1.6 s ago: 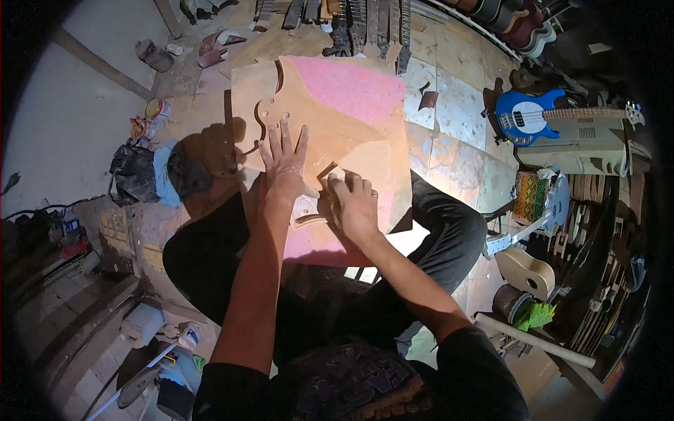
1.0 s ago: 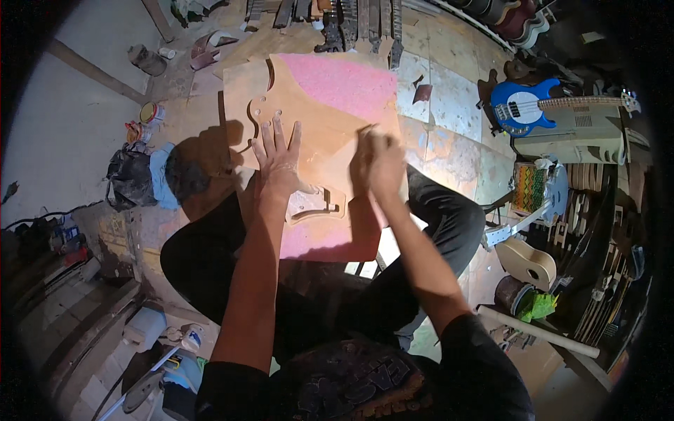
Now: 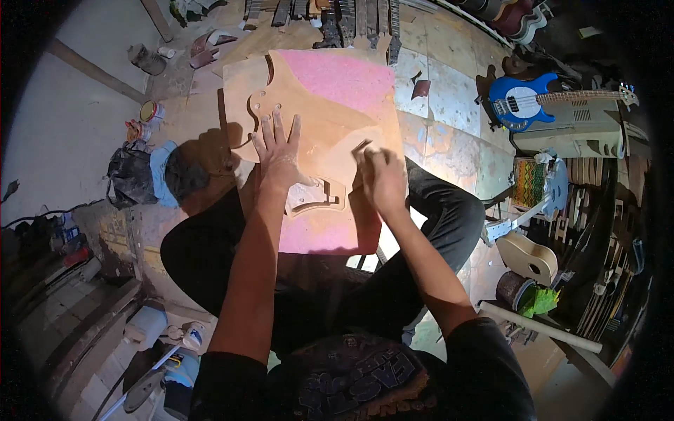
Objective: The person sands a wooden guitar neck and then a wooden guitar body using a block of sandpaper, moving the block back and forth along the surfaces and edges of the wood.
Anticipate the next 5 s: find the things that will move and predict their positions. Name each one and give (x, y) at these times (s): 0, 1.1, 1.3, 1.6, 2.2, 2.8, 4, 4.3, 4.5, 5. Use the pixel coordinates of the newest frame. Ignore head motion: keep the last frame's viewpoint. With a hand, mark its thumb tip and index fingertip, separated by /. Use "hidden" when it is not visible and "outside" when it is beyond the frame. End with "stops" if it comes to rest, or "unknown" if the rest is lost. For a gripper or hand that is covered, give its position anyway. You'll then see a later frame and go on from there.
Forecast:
sandpaper block: (365, 151) (387, 134) (357, 154) (337, 162) (364, 125) (359, 140) (416, 134) (414, 135) (408, 136) (390, 127)
right hand: (362, 178)/(362, 161) (380, 154)/(384, 141) (360, 178)/(360, 159) (344, 176)/(345, 157) (351, 151)/(355, 134) (358, 159)/(363, 146) (414, 140)/(424, 132) (407, 140)/(417, 132) (406, 138)/(407, 131) (385, 127)/(386, 120)

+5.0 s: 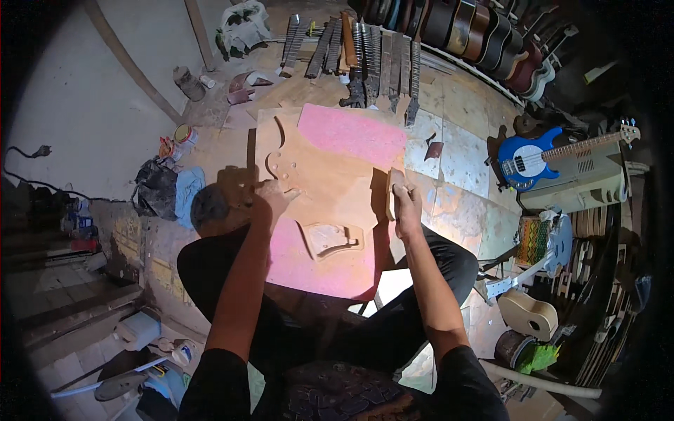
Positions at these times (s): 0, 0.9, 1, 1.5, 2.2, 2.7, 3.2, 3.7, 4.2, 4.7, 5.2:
unfinished wooden guitar body: (325, 189) (340, 189) (340, 191) (339, 189) hidden hidden (337, 189) stops
sandpaper block: (397, 184) (385, 187) (358, 212) (374, 194) (374, 192) (360, 213) (361, 215) (367, 207) (356, 224) (375, 205) (372, 200)
left hand: (298, 195)/(275, 191) (320, 239)/(315, 170) stops
right hand: (392, 184)/(394, 178) (370, 218)/(372, 206) (363, 225)/(365, 216) (373, 211)/(374, 200) (373, 211)/(374, 193) (364, 231)/(364, 217) (366, 232)/(366, 214) (364, 233)/(364, 214) (359, 242)/(361, 224) (368, 232)/(370, 214) (370, 222)/(376, 200)

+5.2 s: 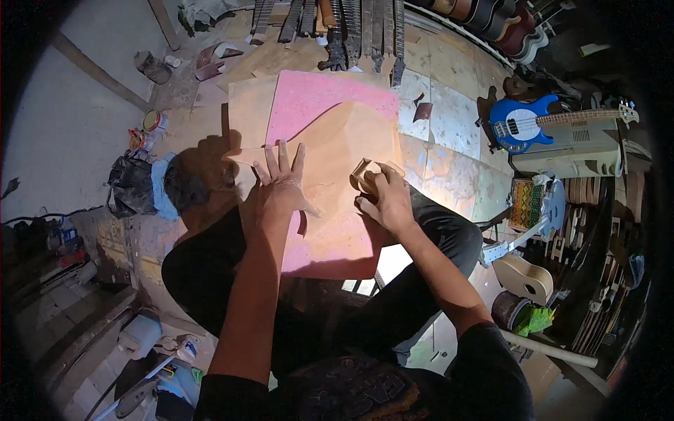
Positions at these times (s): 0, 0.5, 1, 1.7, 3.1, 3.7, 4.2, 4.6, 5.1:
sandpaper block: (366, 173) (362, 213) (364, 229) (365, 217) (343, 182) (356, 148) (333, 195) (331, 199) (325, 156)
right hand: (366, 197)/(371, 173) (359, 206)/(355, 196) (372, 207)/(355, 206) (366, 211)/(359, 194) (346, 194)/(347, 180) (352, 176)/(355, 158) (336, 201)/(333, 188) (331, 204)/(328, 190) (326, 174)/(324, 161)

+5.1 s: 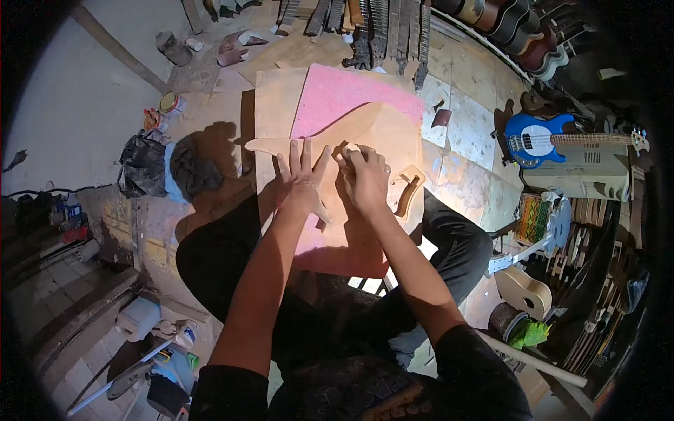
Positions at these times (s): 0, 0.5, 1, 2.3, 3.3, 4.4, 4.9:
sandpaper block: (348, 154) (326, 226) (310, 367) (343, 201) (357, 197) (348, 196) (341, 165)
left hand: (322, 224)/(325, 147) (308, 202)/(316, 143) (317, 213)/(319, 141) (323, 223)/(326, 147) stops
right hand: (347, 172)/(347, 159) (333, 252)/(326, 235) (293, 400)/(274, 392) (347, 209)/(346, 193) (352, 204)/(349, 190) (348, 206)/(344, 189) (341, 186)/(341, 172)

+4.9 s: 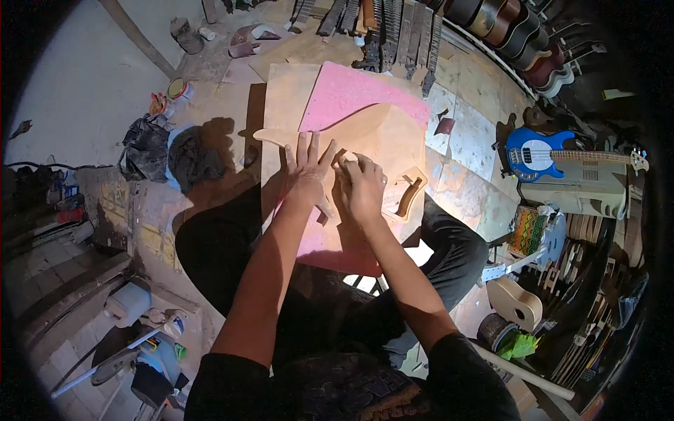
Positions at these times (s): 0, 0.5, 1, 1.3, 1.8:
sandpaper block: (347, 161) (349, 189) (349, 175) (340, 192) (370, 153)
right hand: (345, 182)/(346, 168) (345, 197)/(347, 185) (349, 189)/(348, 176) (345, 201)/(341, 189) (360, 168)/(361, 158)

